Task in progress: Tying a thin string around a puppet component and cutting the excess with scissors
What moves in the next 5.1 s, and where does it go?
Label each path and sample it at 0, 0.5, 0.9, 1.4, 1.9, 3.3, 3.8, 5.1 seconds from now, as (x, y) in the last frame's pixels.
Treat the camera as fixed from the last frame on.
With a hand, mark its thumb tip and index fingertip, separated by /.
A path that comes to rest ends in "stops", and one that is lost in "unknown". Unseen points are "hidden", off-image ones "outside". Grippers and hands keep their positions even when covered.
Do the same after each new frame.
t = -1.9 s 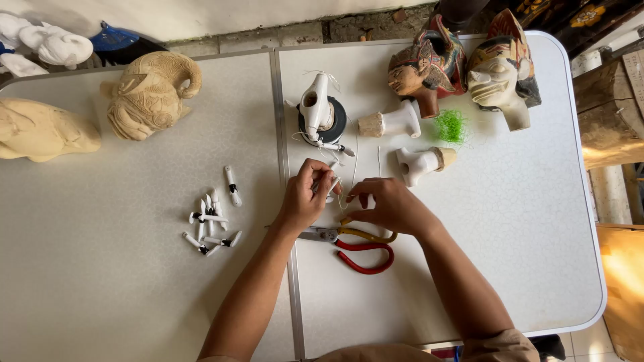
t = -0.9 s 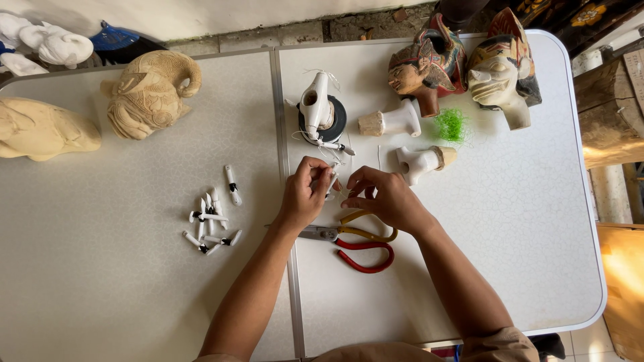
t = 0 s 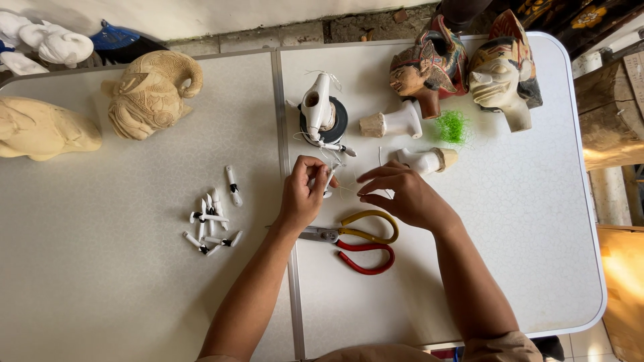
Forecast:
white jointed puppet arm with black band: (328, 181) (329, 180) (333, 185) (334, 187) (332, 184) (335, 187) (334, 187) (315, 178)
thin white string: (347, 189) (342, 188) (341, 193) (345, 191) (350, 186) (351, 184) (357, 185) (350, 165)
left hand: (324, 167)/(324, 170) (327, 168)/(326, 170) (329, 172)/(328, 174) (332, 175)/(330, 176) (333, 172)/(332, 175) (338, 174)/(337, 175) (337, 174)/(336, 175) (307, 164)/(307, 163)
right hand: (364, 203)/(360, 198) (355, 202)/(352, 185) (345, 201)/(348, 182) (351, 197)/(352, 179) (370, 191)/(368, 185) (342, 198)/(333, 171) (344, 199)/(345, 191) (360, 169)/(369, 147)

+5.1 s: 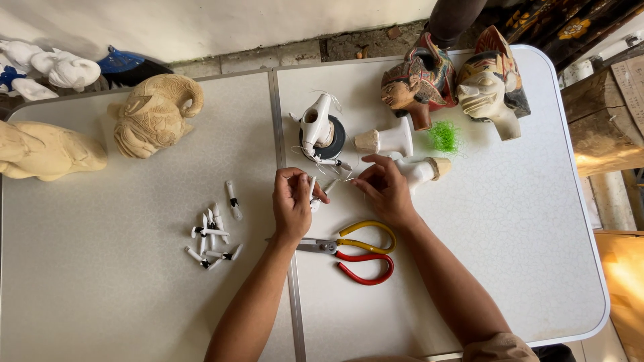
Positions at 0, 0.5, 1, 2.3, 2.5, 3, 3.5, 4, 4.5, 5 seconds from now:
white puppet torso on black round base: (320, 130) (320, 130) (320, 130) (320, 130) (320, 130) (320, 130) (318, 131) (313, 137) (307, 141) (304, 137)
white jointed puppet arm with black band: (312, 191) (306, 191) (303, 192) (302, 192) (301, 192) (303, 190) (306, 190) (304, 188) (300, 187) (293, 189)
thin white string: (345, 177) (345, 176) (346, 174) (344, 171) (343, 171) (341, 166) (334, 167) (327, 180) (325, 185) (332, 172)
left hand: (303, 178)/(304, 177) (295, 179)/(297, 177) (289, 180)/(292, 177) (288, 181)/(291, 179) (289, 181)/(292, 178) (293, 177)/(294, 176) (295, 177)/(297, 177) (294, 178)/(296, 176) (291, 175)/(292, 173) (281, 178)/(281, 176)
right hand: (355, 181)/(363, 159) (353, 179)/(351, 166) (355, 174)/(351, 166) (355, 171)/(349, 162) (353, 171)/(349, 158) (354, 165)/(351, 159) (348, 157)/(340, 153) (341, 163)/(332, 164) (336, 174)/(329, 176) (343, 167)/(339, 166)

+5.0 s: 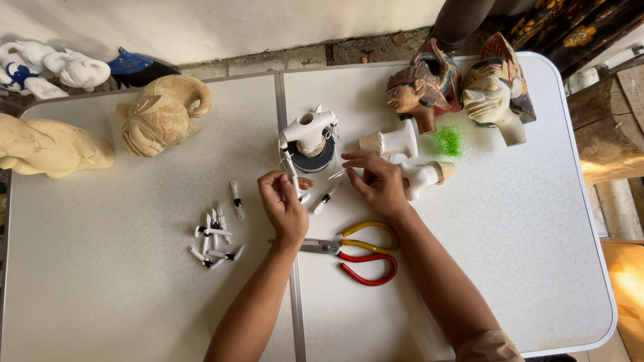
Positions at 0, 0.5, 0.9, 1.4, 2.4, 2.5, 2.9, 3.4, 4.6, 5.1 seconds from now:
white jointed puppet arm with black band: (298, 190) (280, 190) (276, 192) (278, 192) (274, 193) (275, 193) (279, 192) (283, 180) (299, 200) (338, 211)
left hand: (286, 179)/(286, 176) (263, 183)/(263, 180) (258, 187)/(258, 185) (260, 187)/(261, 186) (256, 189)/(257, 186) (257, 188)/(258, 185) (261, 187)/(262, 184) (271, 188)/(272, 186) (272, 195)/(274, 191) (276, 192)/(282, 189)
right hand: (348, 169)/(343, 168) (353, 172)/(351, 169) (347, 175)/(343, 166) (342, 178)/(338, 174) (343, 173)/(338, 169) (343, 173)/(339, 169) (344, 172)/(340, 167) (348, 169)/(348, 166) (358, 160)/(356, 158) (357, 161)/(356, 157)

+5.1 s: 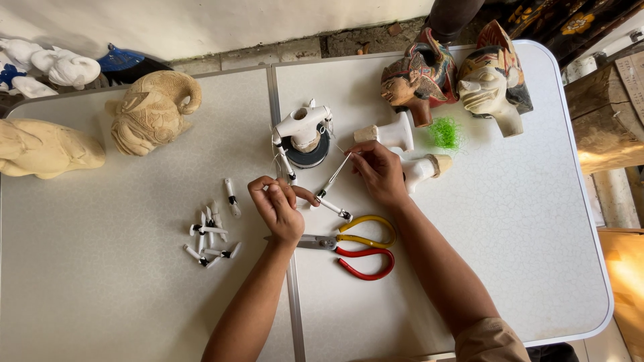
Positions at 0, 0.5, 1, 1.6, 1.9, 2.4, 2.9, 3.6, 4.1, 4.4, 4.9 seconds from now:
white jointed puppet arm with black band: (333, 207) (322, 193) (330, 193) (341, 191) (333, 192) (332, 179) stops
left hand: (270, 189)/(276, 185) (304, 190)/(306, 184) (320, 197)/(319, 196) (322, 187)/(327, 190) (323, 187)/(323, 188) (326, 188)/(329, 185) (320, 190)/(337, 180) (330, 193)/(332, 191) (333, 199)/(332, 197) (330, 200)/(329, 202) (322, 191)/(324, 196)

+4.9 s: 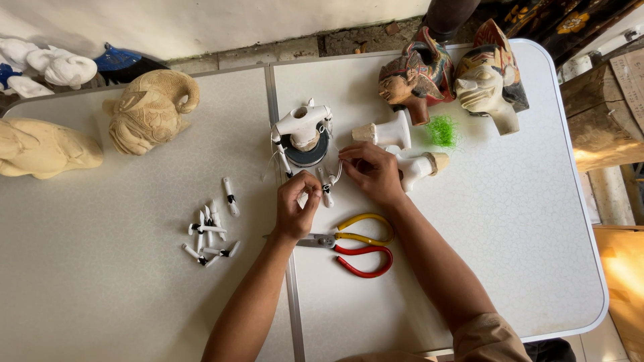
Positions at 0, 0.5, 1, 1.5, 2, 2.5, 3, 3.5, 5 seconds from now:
white jointed puppet arm with black band: (331, 179) (329, 180) (327, 182) (332, 174) (336, 166) (335, 168) (338, 168) (339, 165) (340, 161)
thin white string: (338, 172) (337, 179) (329, 183) (335, 179) (330, 178) (332, 178) (333, 177) (335, 177) hidden
left hand: (320, 189)/(322, 194) (318, 186)/(321, 190) (324, 185)/(327, 187) (319, 178)/(327, 165) (322, 176)/(321, 153) (318, 175)/(317, 152) (311, 173)/(304, 151) (319, 175)/(310, 151) (327, 180)/(315, 149)
right hand: (343, 162)/(340, 157) (366, 172)/(350, 159) (328, 186)/(325, 179) (354, 175)/(344, 174) (338, 189)/(336, 176) (329, 193)/(330, 189) (340, 186)/(345, 187) (343, 177)/(345, 178) (330, 181)/(331, 181)

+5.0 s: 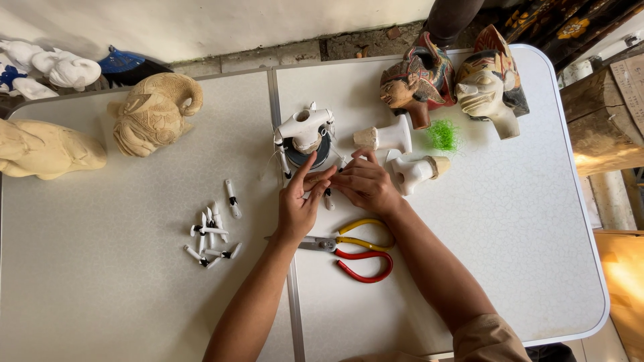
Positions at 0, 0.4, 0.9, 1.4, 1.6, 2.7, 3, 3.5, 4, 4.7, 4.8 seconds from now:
left hand: (329, 183)/(317, 152) (323, 179)/(314, 151) (326, 180)/(322, 154) (335, 188)/(303, 147) (334, 184)/(311, 149) (323, 177)/(321, 174) (325, 178)/(325, 174) stops
right hand: (331, 184)/(332, 183) (334, 181)/(332, 179) (331, 182)/(329, 180) (336, 179)/(332, 176) (338, 179)/(334, 176) (340, 179)/(338, 179) (336, 188)/(335, 166) (333, 177)/(334, 176) stops

